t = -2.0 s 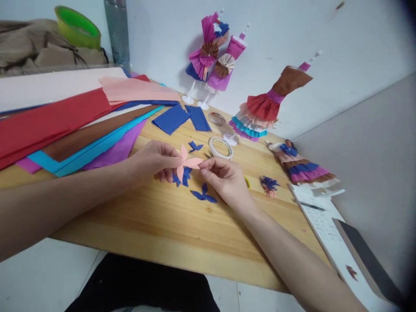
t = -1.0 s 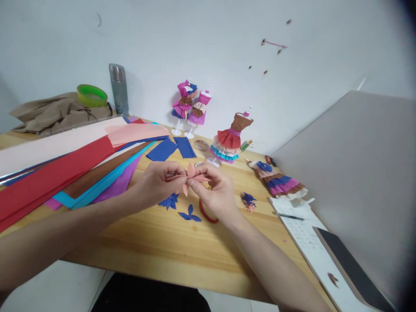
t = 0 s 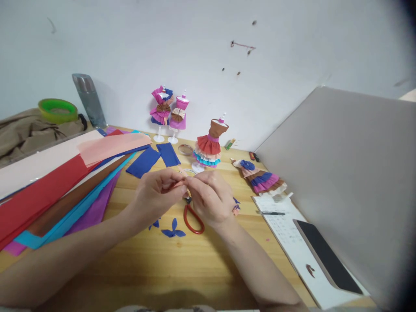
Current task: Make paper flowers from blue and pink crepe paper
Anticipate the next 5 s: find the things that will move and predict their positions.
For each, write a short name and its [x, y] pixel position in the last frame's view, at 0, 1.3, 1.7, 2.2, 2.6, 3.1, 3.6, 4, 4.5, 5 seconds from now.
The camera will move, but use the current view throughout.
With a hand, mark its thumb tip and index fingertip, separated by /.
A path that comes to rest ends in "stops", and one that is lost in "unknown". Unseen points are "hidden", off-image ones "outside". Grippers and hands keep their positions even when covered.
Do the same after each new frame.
pink crepe paper flower cutout: [185, 180] [185, 186] [190, 192] [187, 191] [185, 190] [187, 191] [187, 188] [185, 189] [184, 189] [182, 193]
left hand: [191, 188]/[188, 187] [188, 188]/[184, 188] [188, 190]/[191, 195] [183, 186]/[188, 188] [182, 185]/[187, 189] [180, 185]/[187, 189] [183, 186]/[186, 189] [187, 188]/[186, 186] [187, 187]/[183, 189] [185, 194]/[179, 193]
right hand: [190, 184]/[182, 182] [192, 194]/[183, 193] [189, 195]/[180, 171] [189, 194]/[189, 190] [197, 191]/[189, 192] [194, 190]/[191, 185] [183, 190]/[186, 188] [185, 186]/[189, 191] [185, 186]/[188, 191] [181, 192]/[182, 189]

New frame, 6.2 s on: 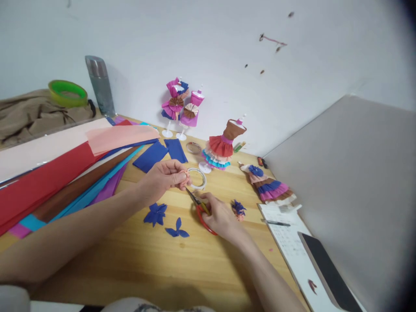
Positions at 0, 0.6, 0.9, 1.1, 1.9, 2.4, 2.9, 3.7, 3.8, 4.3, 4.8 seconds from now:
scissors with red and yellow handles: [202, 207] [207, 188] [205, 184] [204, 183] [203, 183] [202, 184] [202, 184] [203, 184] [202, 184] [201, 184] [219, 177]
right hand: [204, 213]/[199, 199] [200, 215]/[201, 177] [193, 190]/[200, 178] [195, 187]/[198, 175] [193, 187]/[197, 174] [195, 187]/[194, 175] [195, 188]/[194, 177] [195, 186]/[195, 177] [195, 187]/[195, 177] [196, 185]/[196, 178] [205, 183]/[208, 170]

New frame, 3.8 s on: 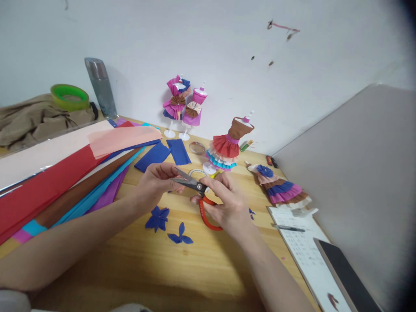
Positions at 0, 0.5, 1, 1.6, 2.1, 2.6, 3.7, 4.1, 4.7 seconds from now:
pink crepe paper flower cutout: [180, 181] [179, 182] [186, 180] [185, 188] [169, 201] [165, 215] [171, 209] [172, 206] [176, 205]
scissors with red and yellow handles: [205, 190] [203, 190] [223, 181] [210, 229] stops
left hand: [188, 187]/[187, 182] [189, 185]/[184, 183] [187, 178]/[184, 183] [192, 183]/[183, 194] [172, 192]/[172, 204] [163, 199]/[175, 218] [172, 203]/[176, 208] [170, 193]/[174, 209] [173, 206]/[175, 198]
right hand: [196, 192]/[196, 182] [198, 190]/[198, 182] [208, 187]/[211, 173] [204, 203]/[204, 177] [170, 211]/[166, 181] [167, 215]/[164, 203] [176, 210]/[171, 200] [172, 204]/[174, 200] [173, 201]/[175, 203]

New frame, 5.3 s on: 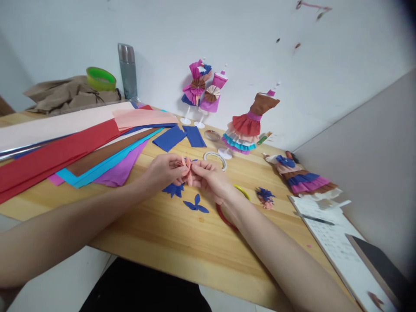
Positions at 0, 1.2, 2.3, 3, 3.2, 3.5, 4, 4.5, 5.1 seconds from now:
left hand: [189, 171]/[188, 172] [193, 162]/[188, 170] [192, 167]/[184, 174] [181, 171]/[187, 166] [185, 174]/[188, 169] [185, 173]/[181, 171] [185, 173]/[188, 169] [187, 172]/[185, 174] [183, 172]/[184, 174]
right hand: [188, 165]/[188, 171] [185, 171]/[188, 174] [185, 171]/[191, 175] [187, 169]/[193, 174] [186, 170]/[192, 174] [186, 167]/[190, 180] [185, 173]/[184, 174] [187, 171]/[190, 174] [187, 167]/[191, 177]

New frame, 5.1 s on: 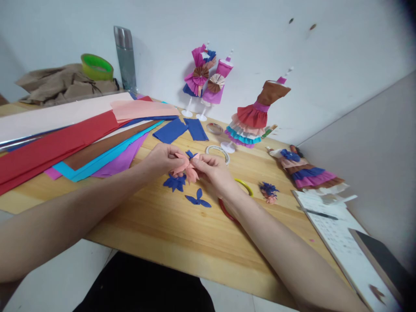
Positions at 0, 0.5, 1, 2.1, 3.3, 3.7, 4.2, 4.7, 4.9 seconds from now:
right hand: [189, 160]/[193, 171] [187, 163]/[193, 170] [188, 162]/[194, 168] [187, 167]/[191, 168] [189, 159]/[193, 168] [188, 162]/[195, 170] [185, 168]/[191, 170] [186, 167]/[188, 168] [187, 163]/[187, 167]

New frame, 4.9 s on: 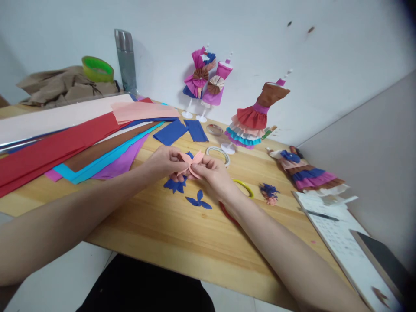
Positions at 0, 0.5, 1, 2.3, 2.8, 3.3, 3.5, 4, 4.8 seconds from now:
pink crepe paper flower cutout: [190, 164] [191, 160] [190, 160] [191, 160] [192, 165] [194, 169] [193, 172] [192, 176] [194, 169]
scissors with red and yellow handles: [231, 195] [231, 195] [231, 195] hidden [236, 170] [230, 181] [227, 182] [224, 181] [233, 181]
left hand: [189, 170]/[188, 169] [194, 168]/[189, 173] [190, 161]/[188, 169] [194, 161]/[188, 170] [195, 164]/[188, 171] [193, 167]/[191, 177] [193, 169]/[191, 181] [192, 172]/[189, 184] [194, 169]/[192, 178]
right hand: [187, 164]/[188, 168] [186, 165]/[190, 168] [206, 162]/[210, 163] unknown

